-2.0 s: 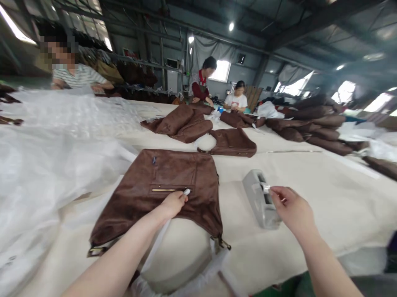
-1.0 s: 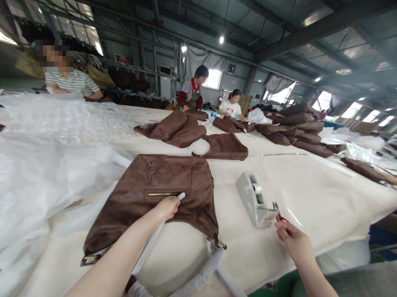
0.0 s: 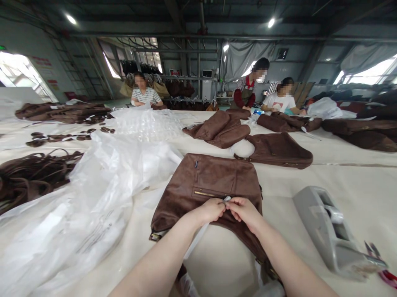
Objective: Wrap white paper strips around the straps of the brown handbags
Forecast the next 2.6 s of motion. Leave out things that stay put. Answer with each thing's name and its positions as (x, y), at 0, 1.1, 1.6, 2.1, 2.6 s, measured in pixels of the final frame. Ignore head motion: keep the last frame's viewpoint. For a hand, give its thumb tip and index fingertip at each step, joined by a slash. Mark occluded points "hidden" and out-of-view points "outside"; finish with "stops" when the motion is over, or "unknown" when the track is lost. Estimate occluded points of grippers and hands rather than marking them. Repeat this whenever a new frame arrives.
long white paper strip: (200, 235) (204, 237) (231, 202) stops
left hand: (226, 206)/(225, 210) (232, 207)/(227, 211) (235, 206)/(232, 216) (229, 213)/(231, 213) (229, 216)/(231, 211)
right hand: (225, 203)/(228, 209) (227, 209)/(229, 215) (235, 209)/(235, 216) (236, 197)/(237, 217) (232, 204)/(236, 215)

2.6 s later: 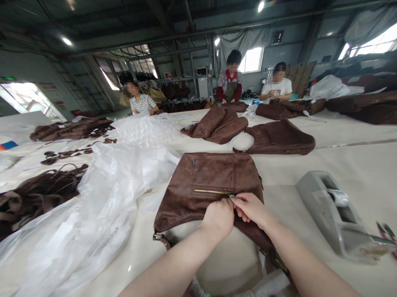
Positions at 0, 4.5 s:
right hand: (230, 198)/(235, 209) (258, 144)/(257, 147)

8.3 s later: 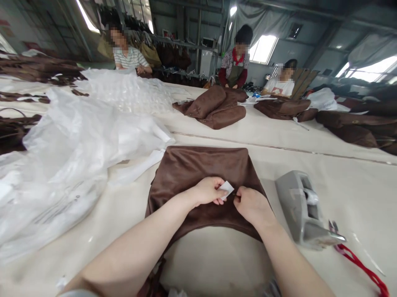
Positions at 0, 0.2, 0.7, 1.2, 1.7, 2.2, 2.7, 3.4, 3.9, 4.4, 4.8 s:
small white paper piece: (226, 190) (219, 197) (220, 197) (221, 195) (223, 197) (222, 192) (216, 193) (218, 196) (219, 199) (221, 196) (220, 200)
left hand: (227, 194)/(227, 194) (221, 202)/(222, 204) (221, 203)/(220, 207) (223, 200)/(224, 206) (223, 197)/(225, 206) (225, 197)/(222, 200) (218, 193)/(219, 199) (218, 199)/(221, 205) (222, 199)/(223, 207) (219, 199)/(222, 202) (223, 204)/(223, 203)
right hand: (239, 197)/(239, 198) (234, 199)/(234, 202) (230, 199)/(230, 205) (229, 201)/(227, 207) (228, 202)/(226, 207) (230, 199)/(225, 204) (255, 209)/(254, 207) (227, 204)/(225, 211) (221, 204)/(219, 211) (225, 199)/(223, 204) (228, 191)/(223, 199)

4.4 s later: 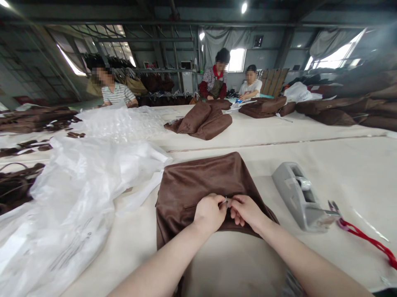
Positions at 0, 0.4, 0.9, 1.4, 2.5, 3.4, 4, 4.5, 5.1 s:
left hand: (224, 203)/(227, 205) (228, 208)/(228, 207) (223, 200)/(229, 204) (225, 210)/(230, 205) (226, 203)/(226, 209) (226, 204)/(227, 210) (221, 204)/(222, 197) (222, 204)/(225, 202) (227, 206)/(231, 207)
right hand: (230, 203)/(228, 207) (230, 194)/(227, 202) (227, 201)/(226, 206) (231, 198)/(233, 206) (326, 201)/(319, 207) unknown

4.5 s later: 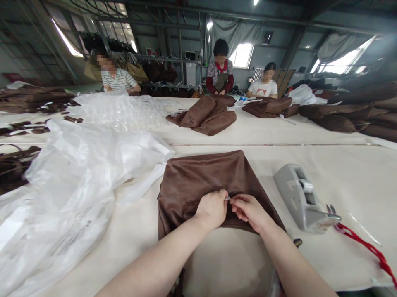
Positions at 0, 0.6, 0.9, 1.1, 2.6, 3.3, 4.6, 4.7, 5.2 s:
small white paper piece: (226, 199) (231, 201) (233, 200) (232, 198) (235, 201) (239, 200) (231, 191) stops
left hand: (225, 201)/(228, 199) (230, 203)/(234, 204) (230, 203)/(234, 202) (229, 200)/(227, 195) (230, 193)/(234, 195) (229, 193)/(229, 195) (234, 200)/(232, 173) (231, 208)/(228, 171) (227, 208)/(223, 172)
right hand: (229, 200)/(231, 205) (229, 203)/(231, 210) (236, 201)/(238, 206) (237, 200)/(237, 203) (235, 206)/(236, 210) (237, 202)/(237, 208) (240, 198)/(240, 201) (238, 197)/(236, 199) (229, 198)/(227, 198)

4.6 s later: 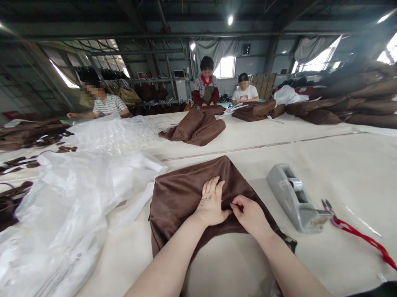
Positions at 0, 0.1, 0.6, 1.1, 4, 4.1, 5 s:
left hand: (228, 208)/(223, 181) (226, 218)/(218, 179) (222, 219)/(214, 181) (219, 220)/(215, 185) (155, 182)/(158, 181) (153, 188)/(154, 186) (212, 221)/(201, 219)
right hand: (234, 205)/(233, 209) (231, 205)/(229, 207) (223, 207)/(222, 208) (239, 196)/(241, 197) unknown

